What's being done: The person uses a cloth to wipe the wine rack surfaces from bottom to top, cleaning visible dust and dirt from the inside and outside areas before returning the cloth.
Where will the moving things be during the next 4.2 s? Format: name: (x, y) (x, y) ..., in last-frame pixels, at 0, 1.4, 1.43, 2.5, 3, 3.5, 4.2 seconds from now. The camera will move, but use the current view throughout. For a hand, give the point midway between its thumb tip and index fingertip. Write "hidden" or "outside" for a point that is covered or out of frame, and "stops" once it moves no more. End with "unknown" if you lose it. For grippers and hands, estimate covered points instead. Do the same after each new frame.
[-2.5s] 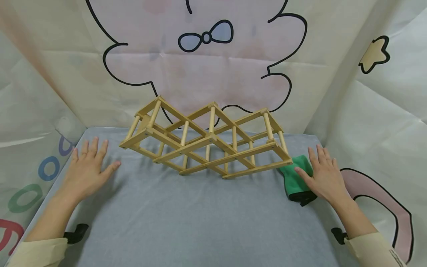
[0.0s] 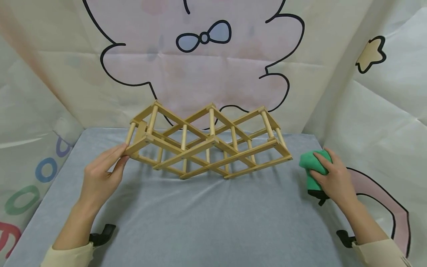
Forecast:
green cloth: (316, 171) (276, 188) (273, 188) (237, 188) (231, 186) (223, 185) (213, 181)
right hand: (318, 163) (276, 191) (273, 191) (233, 186) (225, 184) (217, 185) (205, 181)

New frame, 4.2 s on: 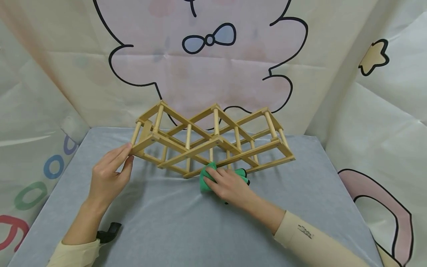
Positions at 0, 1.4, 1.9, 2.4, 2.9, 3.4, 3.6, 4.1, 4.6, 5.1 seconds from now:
green cloth: (216, 180) (184, 179) (171, 183) (187, 170) (197, 167) (208, 171) (213, 174) (223, 178) (238, 172) (245, 171)
right hand: (209, 179) (179, 179) (165, 185) (180, 172) (190, 169) (203, 170) (208, 174) (219, 179) (234, 174) (242, 173)

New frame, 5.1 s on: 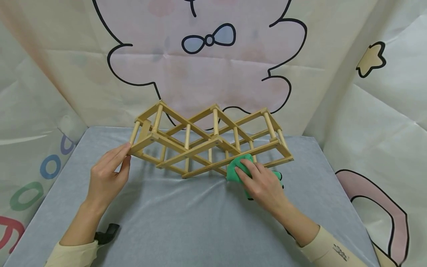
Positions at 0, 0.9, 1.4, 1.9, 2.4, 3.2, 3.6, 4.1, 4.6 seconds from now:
green cloth: (244, 171) (259, 179) (271, 175) (287, 171) (282, 164) (270, 164) (252, 169) (238, 168) (229, 158)
right hand: (241, 173) (255, 181) (270, 177) (285, 170) (279, 162) (268, 165) (251, 169) (240, 167) (229, 159)

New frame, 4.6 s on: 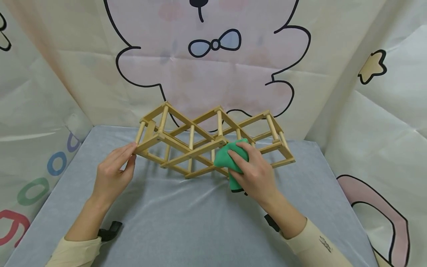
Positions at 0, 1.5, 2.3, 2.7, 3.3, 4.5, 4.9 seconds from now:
green cloth: (232, 159) (198, 168) (174, 154) (170, 151) (184, 162) (214, 156) (224, 161)
right hand: (232, 160) (192, 171) (167, 154) (163, 152) (180, 162) (212, 157) (222, 162)

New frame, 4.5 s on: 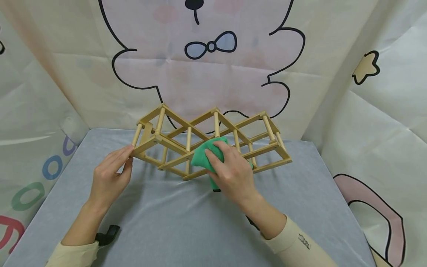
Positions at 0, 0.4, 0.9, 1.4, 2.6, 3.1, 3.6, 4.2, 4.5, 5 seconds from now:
green cloth: (211, 157) (222, 162) (233, 169) (250, 162) (281, 167) (287, 171) (303, 150) (293, 124) (284, 124) (282, 125)
right hand: (209, 158) (219, 163) (231, 169) (250, 161) (282, 166) (289, 169) (306, 149) (293, 124) (283, 125) (280, 130)

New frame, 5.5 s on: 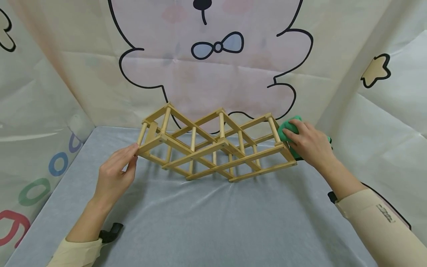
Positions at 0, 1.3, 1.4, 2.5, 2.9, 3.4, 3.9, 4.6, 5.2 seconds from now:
green cloth: (292, 133) (254, 97) (245, 103) (245, 125) (240, 122) (240, 108) (220, 86) (187, 103) (183, 111)
right hand: (290, 136) (253, 100) (244, 106) (244, 128) (236, 124) (239, 109) (220, 85) (185, 103) (179, 111)

